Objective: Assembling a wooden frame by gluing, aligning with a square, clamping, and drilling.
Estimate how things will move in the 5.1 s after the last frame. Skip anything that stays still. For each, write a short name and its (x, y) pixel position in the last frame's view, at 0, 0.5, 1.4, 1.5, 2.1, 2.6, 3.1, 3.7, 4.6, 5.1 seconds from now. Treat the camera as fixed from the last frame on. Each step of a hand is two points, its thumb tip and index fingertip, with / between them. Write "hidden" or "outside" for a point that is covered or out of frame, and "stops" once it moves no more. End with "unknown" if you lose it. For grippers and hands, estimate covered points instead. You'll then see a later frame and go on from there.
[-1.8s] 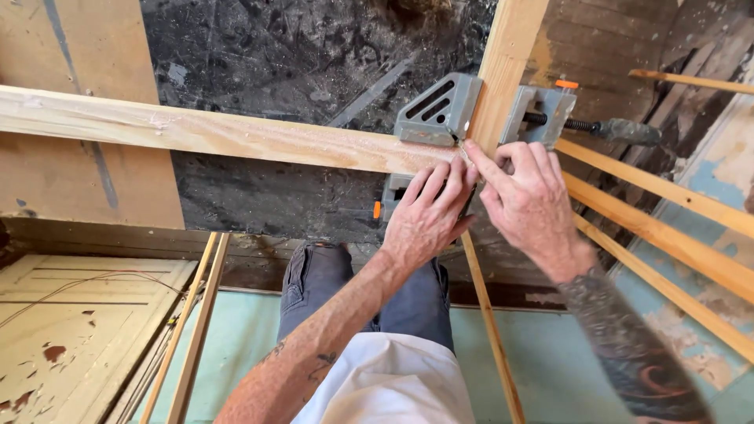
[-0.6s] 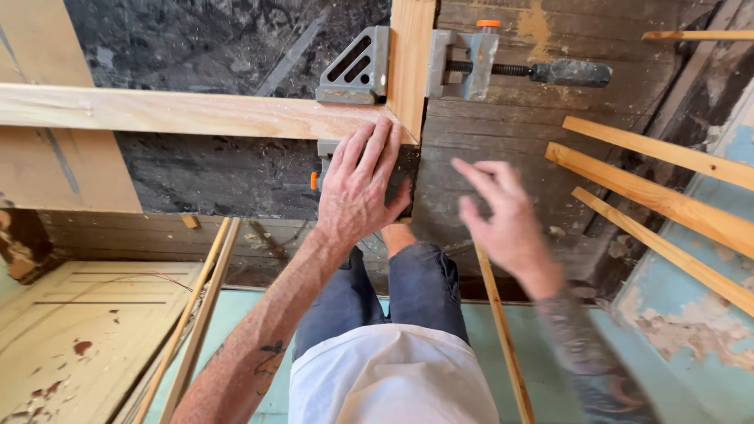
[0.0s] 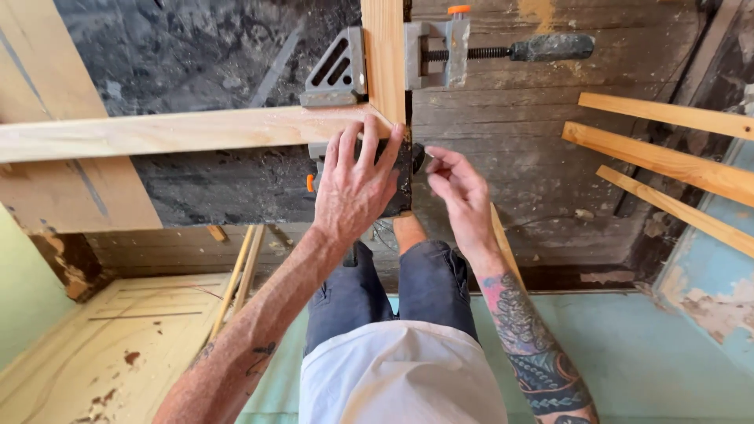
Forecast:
grey metal corner clamp: (348, 82) (348, 82) (348, 82) (348, 82) (348, 82) (348, 82) (348, 82) (334, 76) (341, 81) (341, 79)
long pale mitred wooden board: (188, 132) (151, 136) (128, 137) (135, 136) (127, 135) (120, 137) (117, 137) (117, 134) (115, 135) (122, 133)
left hand: (392, 169)/(400, 129) (386, 162)/(395, 128) (382, 157)/(394, 127) (376, 156)/(394, 128) (372, 149)/(398, 127) (368, 154)/(400, 127) (371, 152)/(392, 130) (394, 136)/(397, 126) (393, 136)/(395, 124) (378, 138)/(399, 122)
right hand: (432, 178)/(429, 150) (403, 131)/(430, 109) (403, 154)/(433, 130) (401, 175)/(424, 146) (389, 166)/(419, 128) (385, 165)/(414, 136) (362, 239)/(371, 230) (348, 236)/(338, 241) (328, 219)/(336, 244) (323, 234)/(335, 248)

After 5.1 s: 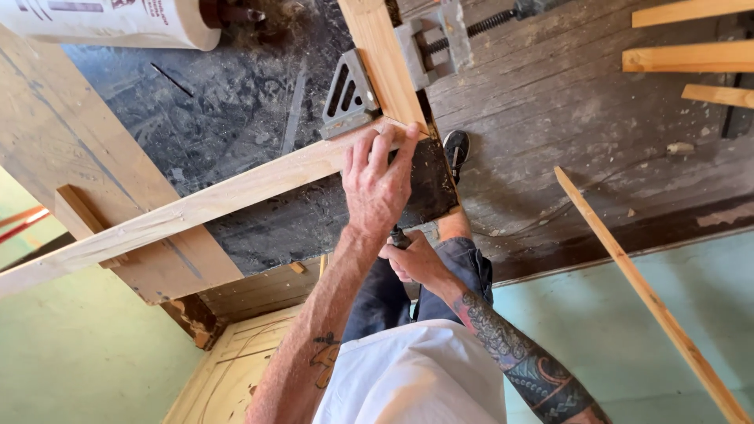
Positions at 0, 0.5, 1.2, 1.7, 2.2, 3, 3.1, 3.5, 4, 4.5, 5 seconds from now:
grey metal corner clamp: (356, 104) (359, 105) (349, 106) (356, 109) (351, 106) (356, 104) (355, 103) (360, 100) (363, 99) (377, 99) (377, 99)
long pale mitred wooden board: (194, 211) (207, 204) (212, 202) (220, 204) (213, 201) (199, 208) (199, 209) (196, 209) (167, 243) stops
left hand: (404, 149)/(419, 127) (400, 148)/(413, 128) (417, 170)/(418, 132) (472, 217)/(477, 200) (417, 165)/(401, 132) (417, 167)/(402, 128) (418, 168)/(401, 129) (415, 168)/(401, 127) (449, 208)/(454, 181) (440, 169)/(393, 126) (480, 245)/(453, 243)
right hand: (381, 251)/(395, 262) (385, 262)/(406, 264) (381, 254)/(399, 270) (380, 251)/(398, 271) (390, 252)/(395, 264) (384, 257)/(407, 260) (386, 258)/(407, 263) (387, 249)/(405, 269) (397, 261)/(400, 261) (487, 235)/(486, 221) (605, 57)/outside

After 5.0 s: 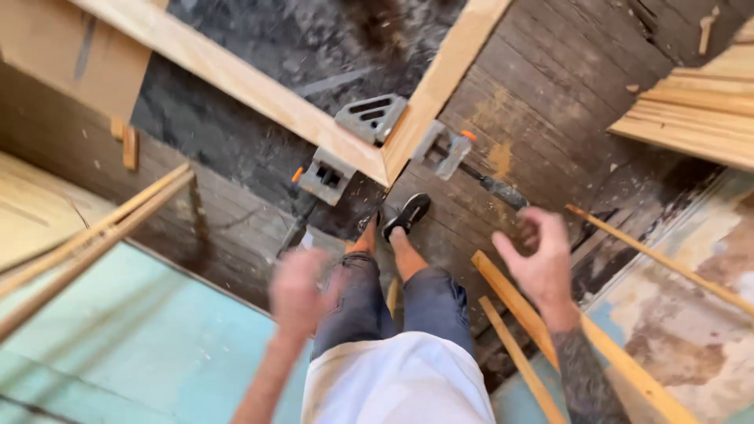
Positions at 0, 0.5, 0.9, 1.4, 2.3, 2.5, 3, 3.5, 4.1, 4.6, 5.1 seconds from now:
grey metal corner clamp: (376, 127) (393, 130) (395, 131) (391, 133) (392, 127) (391, 127) (394, 123) (382, 129) stops
left hand: (343, 271)/(330, 255) (328, 245)/(304, 251) (328, 242)/(316, 253) (323, 250)/(315, 259) (327, 241)/(314, 251) (329, 241)/(315, 253) (326, 238)/(316, 248) (339, 217)/(315, 199) (366, 176)/(367, 149) (376, 183)/(391, 160) (380, 244)/(386, 229)
right hand: (494, 233)/(519, 211) (483, 187)/(499, 190) (485, 192)/(497, 201) (485, 193)/(502, 203) (480, 196)/(506, 200) (476, 189)/(504, 201) (493, 199)/(503, 207) (444, 208)/(440, 171) (414, 204)/(390, 165) (421, 240)/(413, 222) (402, 221)/(404, 183)

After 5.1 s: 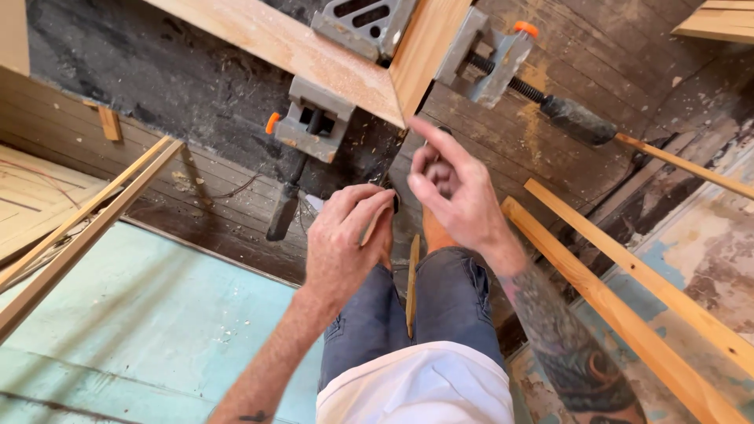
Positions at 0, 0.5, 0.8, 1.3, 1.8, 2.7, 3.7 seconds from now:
white glue bottle: hidden hidden hidden hidden outside (559, 63) (515, 65)
left hand: (389, 212)/(394, 191) (381, 248)/(383, 233) (373, 258)/(376, 244) (334, 196)/(325, 173) outside (284, 157)/(250, 103) (291, 215)/(272, 182)
right hand: (415, 178)/(415, 122) (425, 192)/(412, 135) (419, 195)/(402, 140) (410, 217)/(416, 213) (509, 191)/(458, 244) (507, 87)/(580, 8) (502, 50)/(555, 17)

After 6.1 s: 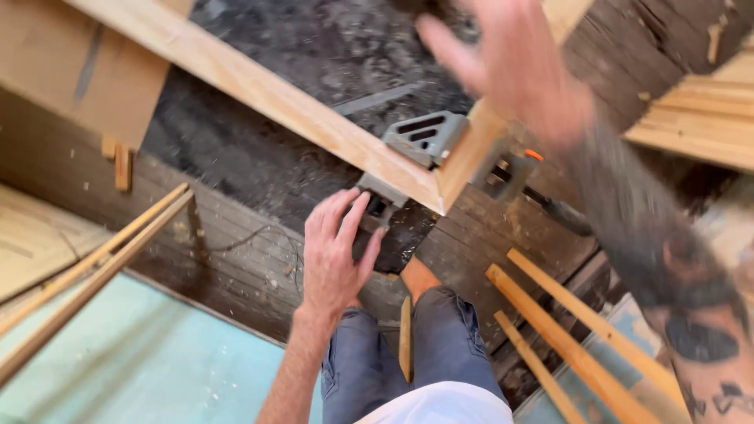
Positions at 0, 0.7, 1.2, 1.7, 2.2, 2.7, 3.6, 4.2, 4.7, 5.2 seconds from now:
left hand: (379, 228)/(366, 197) (388, 210)/(389, 175) (388, 209)/(391, 174) (382, 209)/(401, 183) (380, 200)/(403, 181) stops

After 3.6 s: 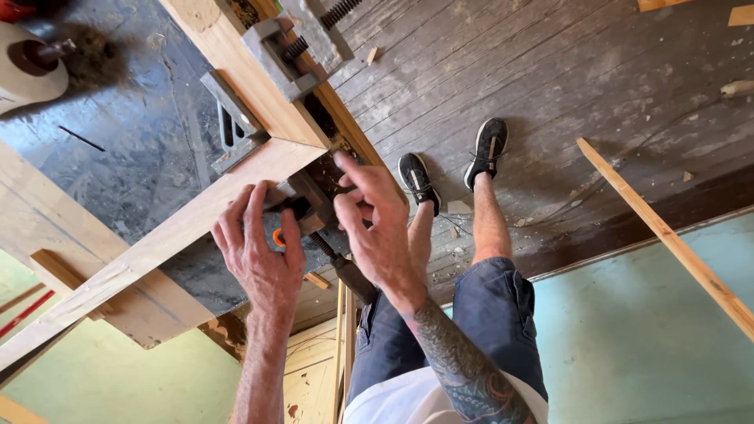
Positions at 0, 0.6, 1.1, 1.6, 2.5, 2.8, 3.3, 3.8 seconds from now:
left hand: (287, 208)/(263, 182) (284, 209)/(260, 183) (285, 209)/(261, 183) (285, 209)/(262, 183) (287, 206)/(262, 177) (288, 205)/(261, 179) (188, 320)/(251, 197) outside/(240, 305)
right hand: (338, 193)/(342, 150) (344, 200)/(337, 157) (340, 186)/(328, 144) (360, 184)/(341, 148) (319, 222)/(336, 156) (314, 229)/(328, 156) (333, 385)/(307, 304) (357, 416)/(324, 342)

